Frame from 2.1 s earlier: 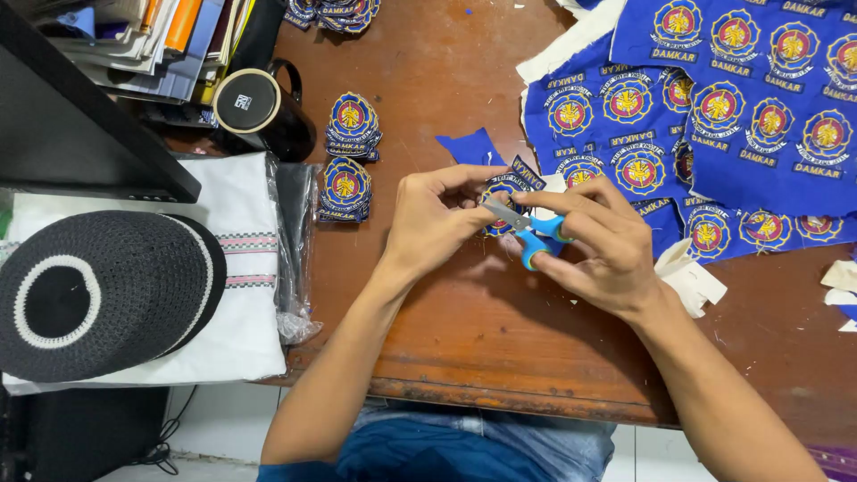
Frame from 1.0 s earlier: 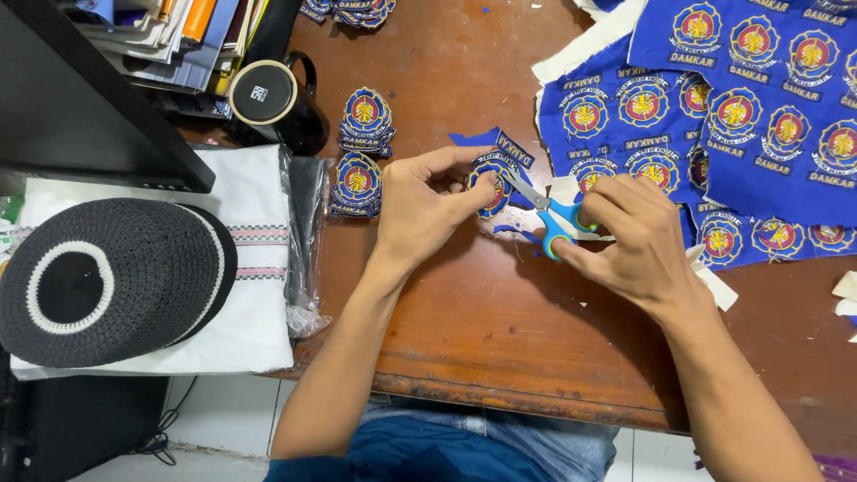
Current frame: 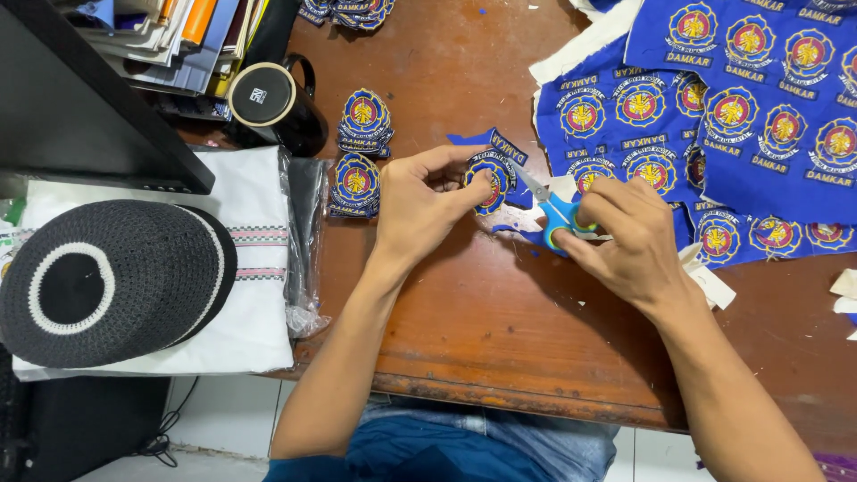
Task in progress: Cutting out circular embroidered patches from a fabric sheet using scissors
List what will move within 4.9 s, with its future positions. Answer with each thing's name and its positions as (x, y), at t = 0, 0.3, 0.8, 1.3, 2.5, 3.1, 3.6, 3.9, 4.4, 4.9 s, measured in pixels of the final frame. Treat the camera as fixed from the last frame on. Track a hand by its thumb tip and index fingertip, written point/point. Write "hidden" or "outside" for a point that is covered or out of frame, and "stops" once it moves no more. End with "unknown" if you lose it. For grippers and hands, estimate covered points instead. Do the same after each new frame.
left hand: (488, 176)/(482, 151) (489, 177)/(481, 150) (495, 176)/(491, 151) (490, 169)/(493, 153) (513, 167)/(504, 143) (507, 168)/(497, 144) (504, 167)/(495, 137) (496, 165)/(487, 131) (504, 161)/(492, 132) (503, 166)/(491, 135)
right hand: (550, 221)/(590, 231) (553, 222)/(595, 225) (540, 232)/(584, 232) (547, 254)/(568, 266) (584, 236)/(562, 281) (575, 244)/(558, 281) (574, 245)/(557, 283) (575, 242)/(556, 282) (558, 244)/(536, 275) (558, 250)/(558, 271)

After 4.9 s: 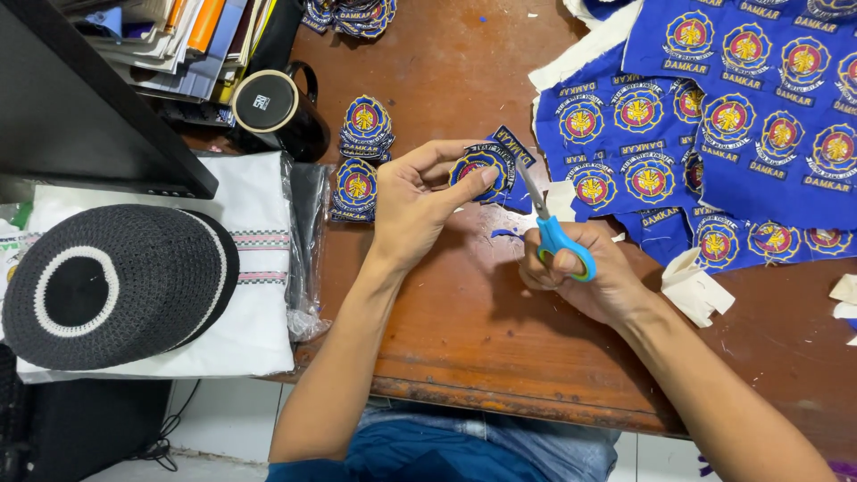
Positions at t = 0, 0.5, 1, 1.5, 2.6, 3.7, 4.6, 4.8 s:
blue-handled scissors: (545, 220) (585, 180) (587, 185) (587, 185) (543, 225) (542, 222) (619, 163) (612, 166)
embroidered DAMKAR patch: (486, 170) (530, 200) (538, 192) (542, 193) (500, 163) (500, 165) (552, 191) (546, 194)
left hand: (499, 172)/(487, 142) (538, 207)/(519, 155) (542, 209)/(548, 204) (541, 204)/(539, 203) (501, 175)/(499, 168) (496, 172)/(495, 170) (488, 199)/(481, 214) (502, 215)/(506, 167)
right hand: (553, 256)/(555, 276) (556, 211)/(589, 231) (567, 220)/(593, 233) (564, 219)/(590, 236) (553, 258)/(562, 288) (541, 257)/(560, 279) (583, 189)/(620, 224) (575, 195)/(613, 228)

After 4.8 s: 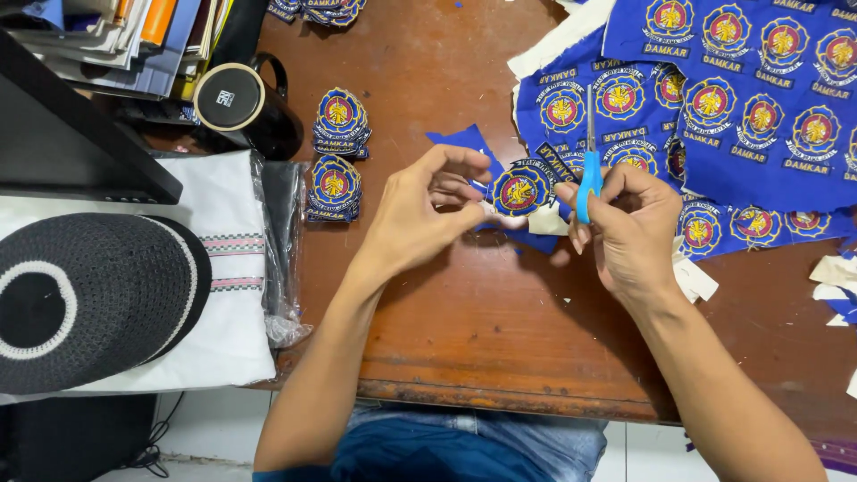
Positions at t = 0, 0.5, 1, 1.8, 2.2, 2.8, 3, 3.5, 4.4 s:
blue-handled scissors: (592, 155) (577, 161) (531, 221) (524, 221) (548, 205) (578, 165) (580, 165) (572, 173) (631, 142)
embroidered DAMKAR patch: (526, 186) (492, 174) (465, 161) (468, 165) (466, 165) (526, 202) (528, 203) (521, 213) (521, 184)
left hand: (482, 210)/(484, 160) (503, 188)/(494, 175) (485, 168)/(478, 154) (490, 172)/(483, 156) (485, 169)/(478, 156) (530, 213)/(520, 180) (519, 191)/(515, 181) (506, 192)/(509, 175) (506, 207)/(505, 173)
right hand: (555, 187)/(594, 219) (546, 194)/(566, 217) (526, 276)/(538, 268) (529, 270)/(524, 280) (550, 252)/(544, 266) (545, 203)/(575, 211) (549, 203)/(580, 211) (543, 208)/(576, 214) (585, 167)/(598, 188)

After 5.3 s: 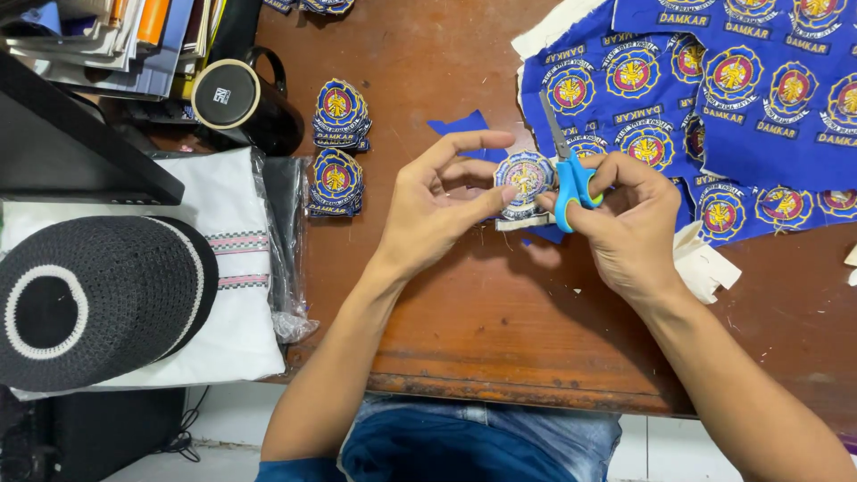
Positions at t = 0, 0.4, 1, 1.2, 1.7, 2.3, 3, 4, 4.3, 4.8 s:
blue-handled scissors: (566, 161) (589, 147) (584, 151) (586, 147) (588, 148) (538, 208) (526, 207) (605, 138) (604, 139) (590, 152)
embroidered DAMKAR patch: (524, 186) (541, 172) (540, 172) (540, 172) (528, 173) (507, 144) (502, 152) (558, 168) (557, 168) (546, 179)
left hand: (517, 193)/(506, 134) (528, 195)/(531, 173) (518, 188)/(524, 192) (517, 185)/(518, 191) (506, 177)/(503, 171) (479, 157)/(478, 151) (473, 151)/(473, 144) (496, 171)/(495, 165) (489, 213)/(490, 196) (515, 187)/(516, 174)
right hand: (551, 203)/(593, 206) (561, 186)/(603, 196) (555, 187)/(599, 201) (561, 184)/(605, 197) (554, 185)/(595, 204) (560, 233)/(555, 276) (549, 228)/(540, 273) (566, 172)/(607, 197) (559, 173)/(601, 195) (558, 184)/(595, 207)

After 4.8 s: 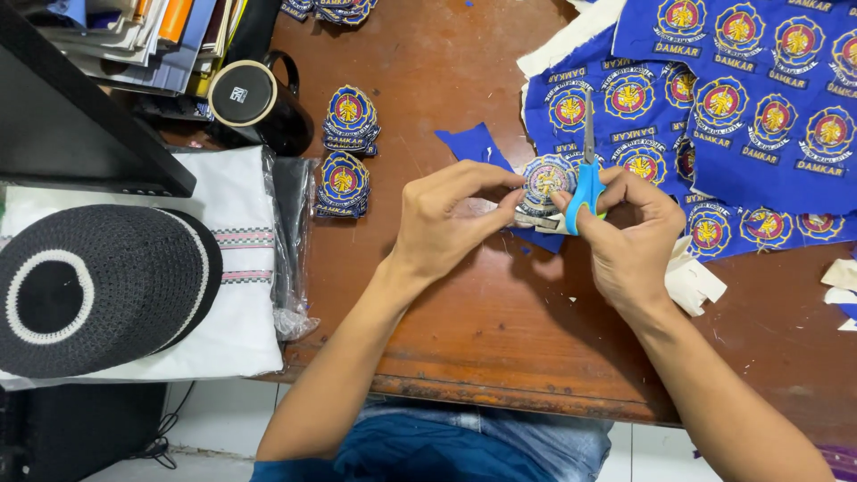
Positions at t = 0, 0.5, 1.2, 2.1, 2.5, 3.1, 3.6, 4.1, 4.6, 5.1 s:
blue-handled scissors: (589, 166) (578, 172) (537, 214) (527, 210) (531, 196) (536, 197) (614, 140) (580, 165) (601, 158) (587, 168)
embroidered DAMKAR patch: (548, 189) (541, 192) (516, 180) (510, 166) (505, 148) (507, 212) (524, 223) (525, 179) (557, 177) (544, 181)
left hand: (520, 194)/(523, 182) (517, 191)/(522, 191) (485, 174)/(488, 175) (475, 162)/(478, 167) (476, 160)/(474, 164) (497, 170)/(493, 137) (520, 241)/(520, 220) (507, 178)/(513, 168) (536, 201)/(539, 185) (524, 196)/(530, 196)
right hand: (559, 194)/(593, 217) (552, 204)/(586, 221) (539, 249)/(551, 282) (544, 226)/(537, 277) (540, 215)/(536, 265) (538, 220)/(532, 262) (590, 163)/(583, 198) (543, 198)/(578, 220) (564, 190)/(604, 208) (554, 200)/(592, 221)

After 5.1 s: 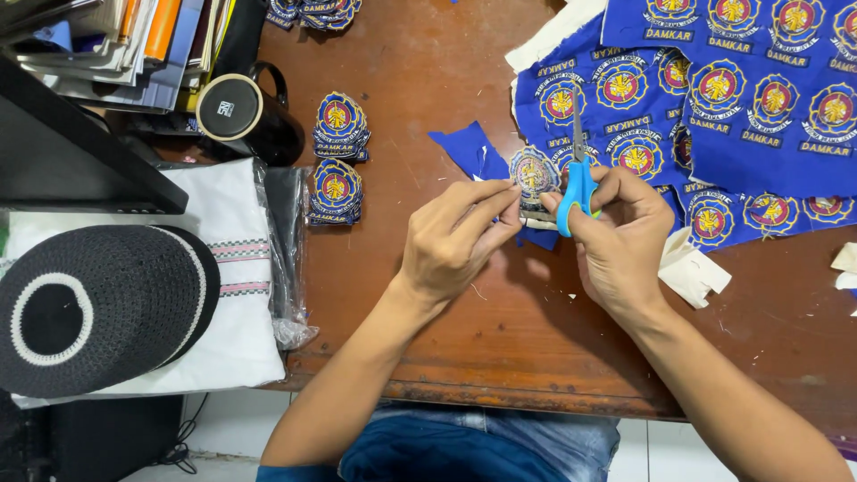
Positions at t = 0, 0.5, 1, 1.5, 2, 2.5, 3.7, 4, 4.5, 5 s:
blue-handled scissors: (578, 163) (551, 176) (531, 222) (534, 225) (544, 219) (600, 181) (561, 217) (544, 226) (543, 225) (605, 178)
embroidered DAMKAR patch: (533, 181) (521, 183) (497, 160) (513, 168) (513, 168) (564, 190) (516, 172) (524, 170) (519, 168) (566, 190)
left hand: (512, 197)/(518, 197) (501, 191)/(498, 186) (481, 183)/(472, 169) (486, 172)/(490, 174) (486, 172)/(484, 165) (535, 200)/(540, 184) (493, 178)/(491, 173) (498, 180)/(500, 179) (496, 178)/(494, 176) (525, 197)/(522, 190)
right hand: (546, 198)/(587, 218) (524, 211)/(540, 208) (539, 267)/(551, 288) (561, 237)/(553, 289) (564, 247)/(548, 282) (569, 210)/(614, 217) (574, 250)/(568, 287) (569, 241)/(558, 295) (559, 246)/(560, 290) (573, 207)/(605, 227)

